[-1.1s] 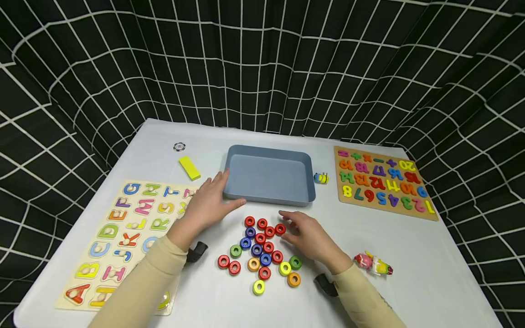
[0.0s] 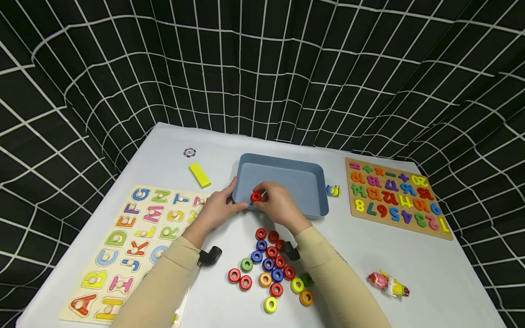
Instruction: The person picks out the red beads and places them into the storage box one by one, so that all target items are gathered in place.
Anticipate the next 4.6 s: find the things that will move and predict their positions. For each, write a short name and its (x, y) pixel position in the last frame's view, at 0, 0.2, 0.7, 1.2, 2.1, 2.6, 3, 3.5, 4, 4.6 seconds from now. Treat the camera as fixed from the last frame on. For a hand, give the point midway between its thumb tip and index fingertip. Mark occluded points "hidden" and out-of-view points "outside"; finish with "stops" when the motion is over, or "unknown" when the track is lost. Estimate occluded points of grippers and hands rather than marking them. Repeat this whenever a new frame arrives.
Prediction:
red ring bead: (256, 196) (250, 195) (245, 197) stops
red ring bead: (280, 244) (280, 244) (280, 244) (281, 245) (280, 207) (258, 198) stops
red ring bead: (273, 236) (273, 236) (273, 236) (273, 236) (273, 236) (273, 236) (273, 236) (273, 236) (273, 235) (277, 204)
right hand: (259, 198) (253, 195) (271, 190) (289, 245) (286, 211) (264, 196) (274, 195) (282, 227) (278, 239) (280, 207)

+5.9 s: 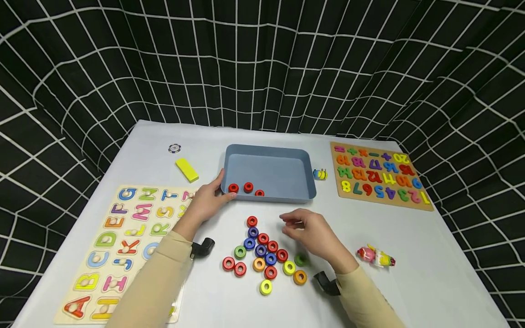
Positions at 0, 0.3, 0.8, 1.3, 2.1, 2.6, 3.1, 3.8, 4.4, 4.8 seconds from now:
red ring bead: (281, 255) (281, 255) (282, 254) (282, 203) (267, 182) stops
red ring bead: (272, 246) (272, 246) (272, 246) (272, 246) (272, 246) (272, 246) (272, 246) (277, 230) (278, 187) (277, 191)
right hand: (286, 225) (287, 253) (284, 256) (286, 205) (277, 181) (280, 215) (279, 243) (281, 229) (284, 186) (286, 187)

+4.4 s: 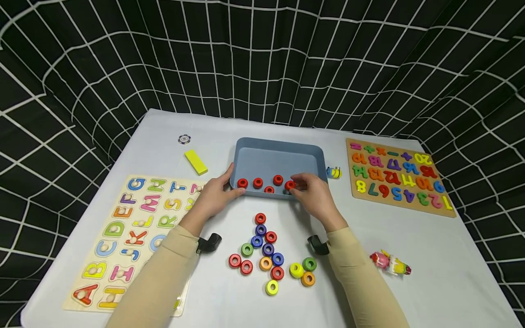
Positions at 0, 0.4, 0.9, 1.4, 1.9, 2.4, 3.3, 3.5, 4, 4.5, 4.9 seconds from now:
red ring bead: (271, 237) (271, 237) (271, 237) (271, 237) (271, 237) (287, 209) (298, 177) stops
right hand: (296, 184) (298, 185) (286, 212) (279, 237) (277, 240) (292, 210) (305, 178) (303, 180) (271, 208) (265, 217) (266, 220)

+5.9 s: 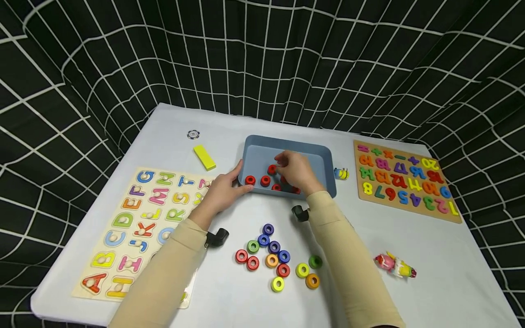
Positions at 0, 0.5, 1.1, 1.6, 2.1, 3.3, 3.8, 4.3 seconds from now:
red ring bead: (283, 271) (283, 271) (283, 271) (285, 269) (287, 268) (315, 191) stops
right hand: (281, 164) (282, 165) (292, 253) (291, 272) (291, 272) (321, 184) (272, 247) (258, 267)

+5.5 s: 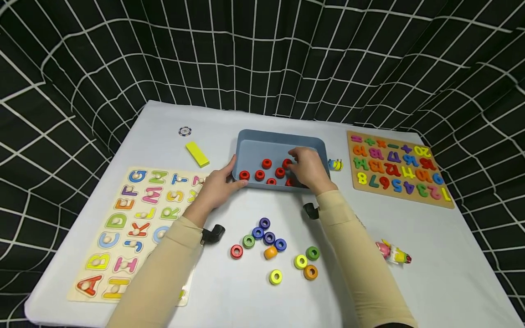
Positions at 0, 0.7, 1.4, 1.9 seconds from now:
right hand: (293, 160) (259, 202) (242, 253) (240, 248)

